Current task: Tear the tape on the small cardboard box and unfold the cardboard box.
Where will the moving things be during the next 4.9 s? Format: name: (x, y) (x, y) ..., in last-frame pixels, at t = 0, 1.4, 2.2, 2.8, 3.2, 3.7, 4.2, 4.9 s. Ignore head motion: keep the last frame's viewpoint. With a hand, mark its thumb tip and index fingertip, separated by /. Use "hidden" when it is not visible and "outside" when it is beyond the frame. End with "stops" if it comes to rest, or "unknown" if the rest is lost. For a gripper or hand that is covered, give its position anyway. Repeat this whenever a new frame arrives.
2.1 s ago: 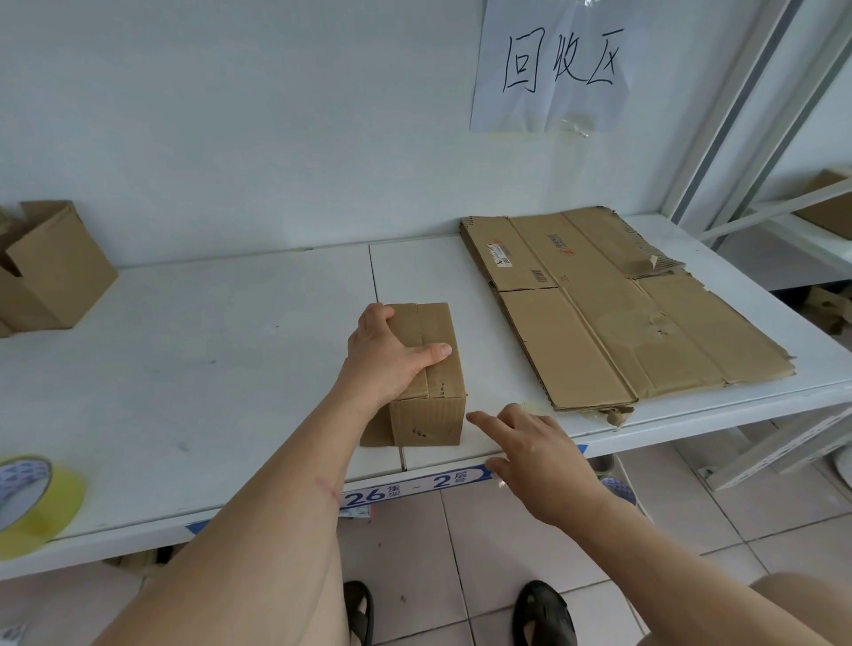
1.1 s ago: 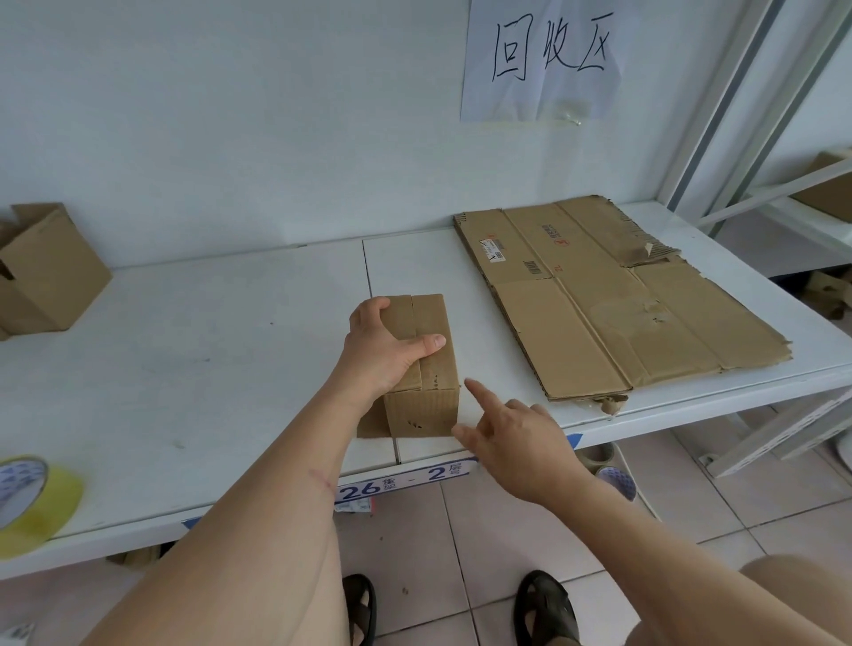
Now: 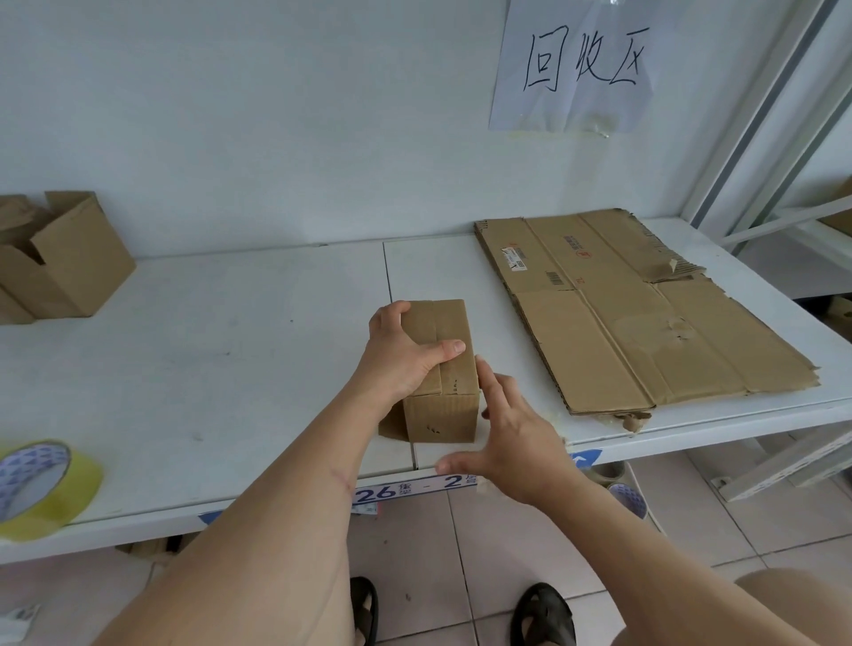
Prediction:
small brown cardboard box: (438, 373) (415, 371) (352, 362) (345, 372) (349, 367) (360, 362) stops
left hand: (463, 338)/(410, 300) (404, 328)/(370, 320) (326, 301)/(333, 318) (321, 319)/(339, 334) (313, 312)/(329, 325) (315, 299)/(323, 316) (319, 293)/(319, 323) (326, 304)/(313, 300)
right hand: (434, 461)/(480, 349) (449, 312)/(452, 330) (386, 321)/(374, 341) (367, 321)/(367, 322) (402, 327)/(397, 352) (390, 284)/(369, 321) (369, 290)/(361, 310) (375, 286)/(352, 316)

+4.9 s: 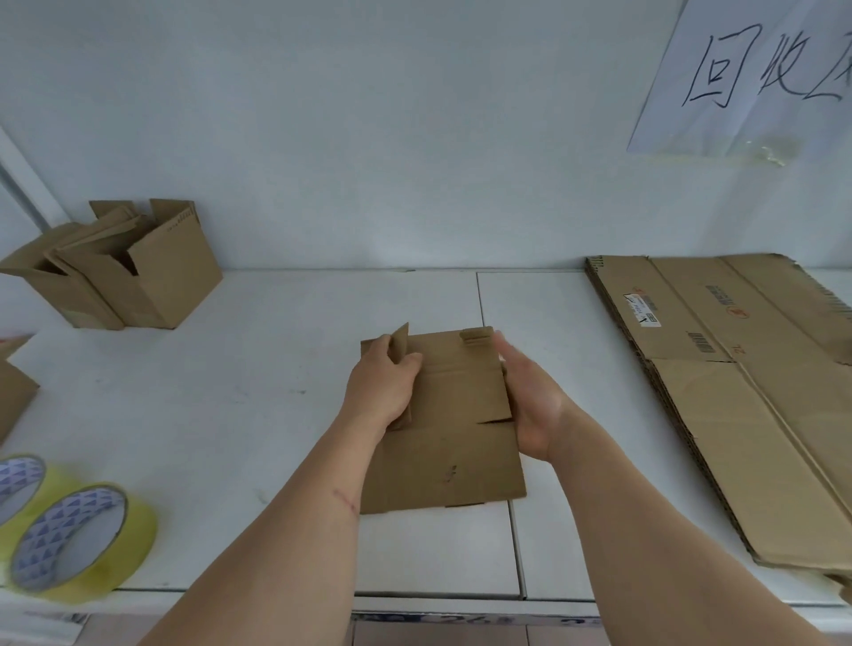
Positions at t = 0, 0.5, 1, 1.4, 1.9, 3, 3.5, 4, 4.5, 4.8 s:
small brown cardboard box: (446, 420) (438, 433) (437, 433) (434, 429) (441, 429) (438, 430) (444, 446) (451, 436) (610, 347) (742, 328)
left hand: (418, 349)/(400, 340) (394, 349)/(396, 339) (404, 378)/(386, 358) (413, 374)/(381, 353) (452, 381)/(406, 345) (428, 383)/(359, 367) (440, 391)/(366, 362) (431, 377)/(369, 342) (560, 292)/(560, 278) (683, 277)/(678, 254)
right hand: (482, 337)/(448, 368) (471, 358)/(489, 334) (470, 377)/(470, 354) (440, 428)/(486, 388) (436, 461)/(517, 408) (471, 453)/(448, 460) (490, 457)/(512, 431) (501, 426)/(524, 431) (718, 331)/(719, 349) (828, 328)/(840, 331)

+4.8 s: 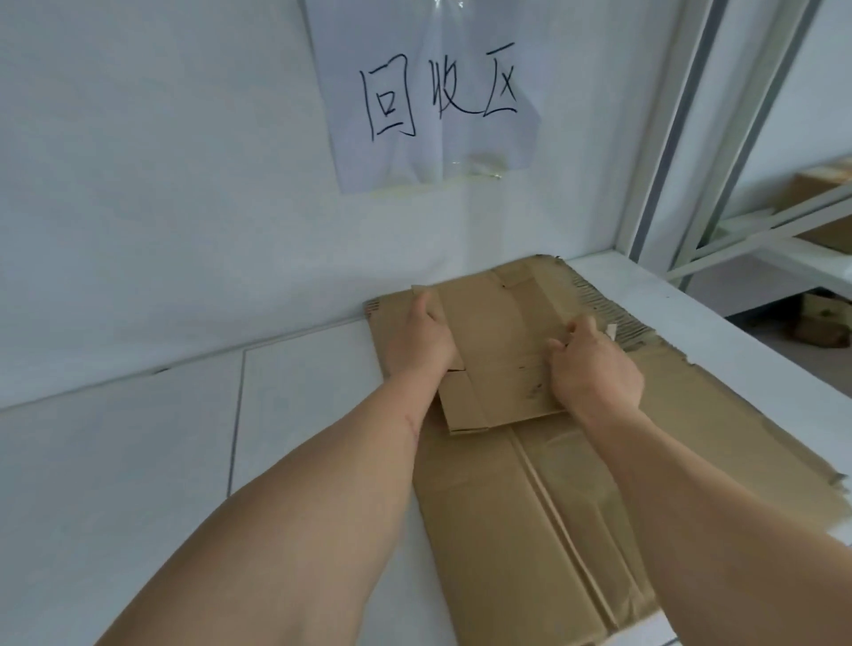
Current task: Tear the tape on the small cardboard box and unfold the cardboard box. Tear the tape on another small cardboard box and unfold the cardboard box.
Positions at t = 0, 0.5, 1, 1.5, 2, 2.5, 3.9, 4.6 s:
small brown cardboard box: (499, 349) (508, 343) (528, 322) stops
small brown cardboard box: outside outside outside outside outside outside (38, 619) outside
left hand: (426, 312)/(424, 286) (448, 316)/(435, 316) outside/(17, 593) outside outside outside outside outside
right hand: (557, 335)/(573, 332) (571, 317)/(576, 327) (130, 528)/(160, 521) outside outside outside outside outside

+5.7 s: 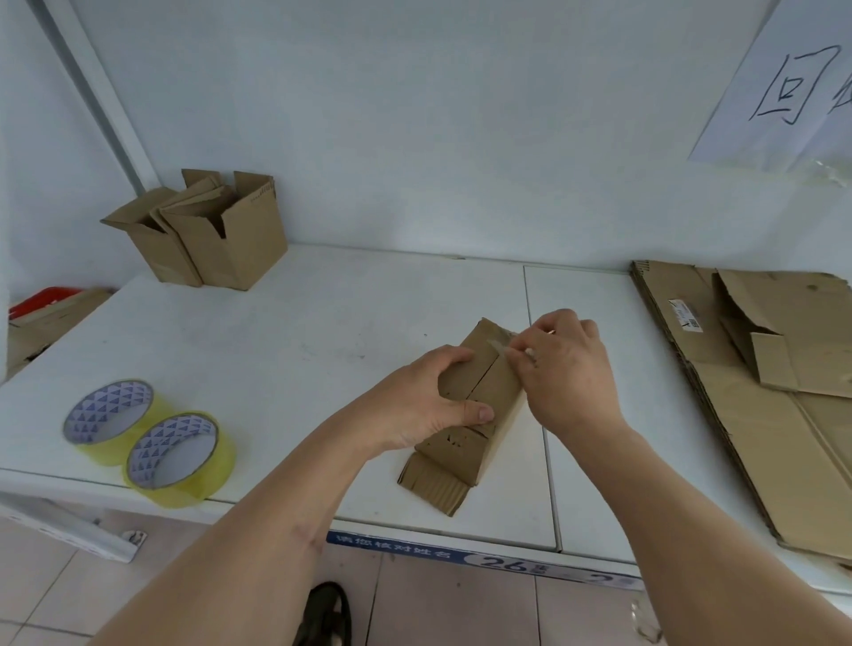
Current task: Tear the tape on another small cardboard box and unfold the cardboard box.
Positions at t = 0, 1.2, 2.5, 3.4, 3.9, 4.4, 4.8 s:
small brown cardboard box: (469, 413) (527, 428) (570, 441) (557, 428) (549, 434) (548, 438) (541, 432)
strip of clear packing tape: (503, 349) (607, 382) hidden (643, 550) stops
left hand: (495, 406)/(474, 348) (562, 442)/(525, 364) (562, 361)/(547, 401) (538, 298)/(550, 325) (542, 309)/(531, 346) (523, 305)/(512, 346) (513, 348)/(516, 352)
right hand: (516, 342)/(516, 348) (630, 357)/(620, 356) (628, 449)/(630, 407) (602, 380)/(578, 377) (553, 440)/(568, 365) (552, 409)/(571, 381) (557, 388)/(582, 376)

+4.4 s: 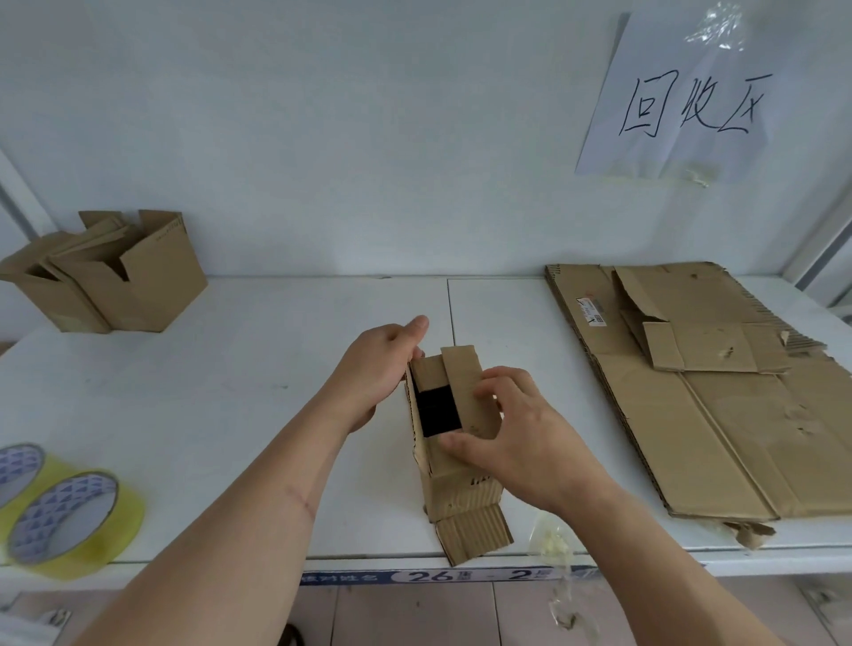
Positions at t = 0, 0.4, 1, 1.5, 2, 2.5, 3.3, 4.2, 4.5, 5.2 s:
small brown cardboard box: (455, 446) (452, 440) (442, 437) (418, 422) (385, 431) (362, 462) (378, 451) (381, 454) (381, 449) (377, 456)
left hand: (424, 321)/(419, 361) (420, 362)/(423, 366) (410, 408)/(412, 362) (382, 337)/(366, 349) (386, 411)/(369, 350) (348, 386)/(350, 435) (332, 407)/(338, 410) (333, 410)/(326, 396) (351, 418)/(343, 388) (379, 403)/(350, 383)
right hand: (451, 418)/(474, 388) (457, 397)/(484, 382) (501, 388)/(489, 404) (477, 368)/(465, 378) (436, 364)/(423, 377) (358, 403)/(344, 397) (408, 388)/(422, 388) (423, 385)/(432, 359) (422, 387)/(435, 349) (362, 469)/(407, 414)

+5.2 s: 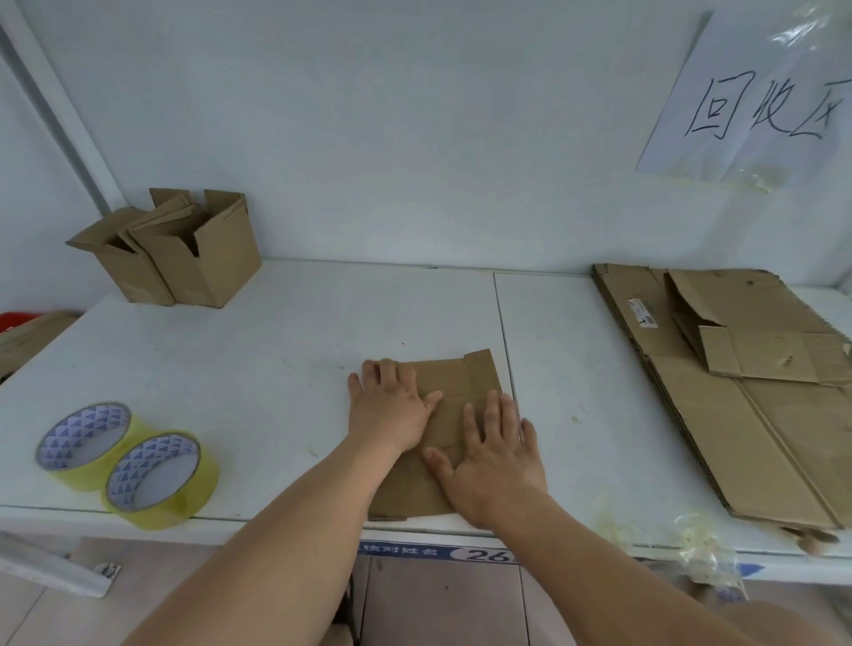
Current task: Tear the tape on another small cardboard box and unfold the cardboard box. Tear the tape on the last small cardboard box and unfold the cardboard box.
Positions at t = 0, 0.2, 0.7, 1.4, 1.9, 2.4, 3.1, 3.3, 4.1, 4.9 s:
small brown cardboard box: (443, 437) (448, 433) (436, 426) (440, 418) (566, 354) (695, 337) (731, 339) (726, 327) stops
small brown cardboard box: (204, 250) (204, 250) (204, 250) (204, 250) (204, 250) (204, 250) (204, 250) (204, 250) (218, 249) (388, 308)
left hand: (435, 388)/(404, 367) (439, 386)/(429, 359) (447, 383)/(375, 351) (439, 364)/(409, 373) (576, 292)/(554, 301) (695, 279)/(680, 252) (648, 294)/(634, 307) (506, 309)/(501, 314) (199, 249)/(177, 236) (343, 284)/(350, 311)
right hand: (425, 449)/(464, 400) (401, 468)/(442, 417) (450, 444)/(516, 406) (490, 432)/(519, 431) (678, 336)/(697, 348) (818, 324)/(826, 338) (725, 308)/(722, 314) (579, 306)/(579, 310) (246, 278)/(247, 269) (395, 340)/(423, 315)

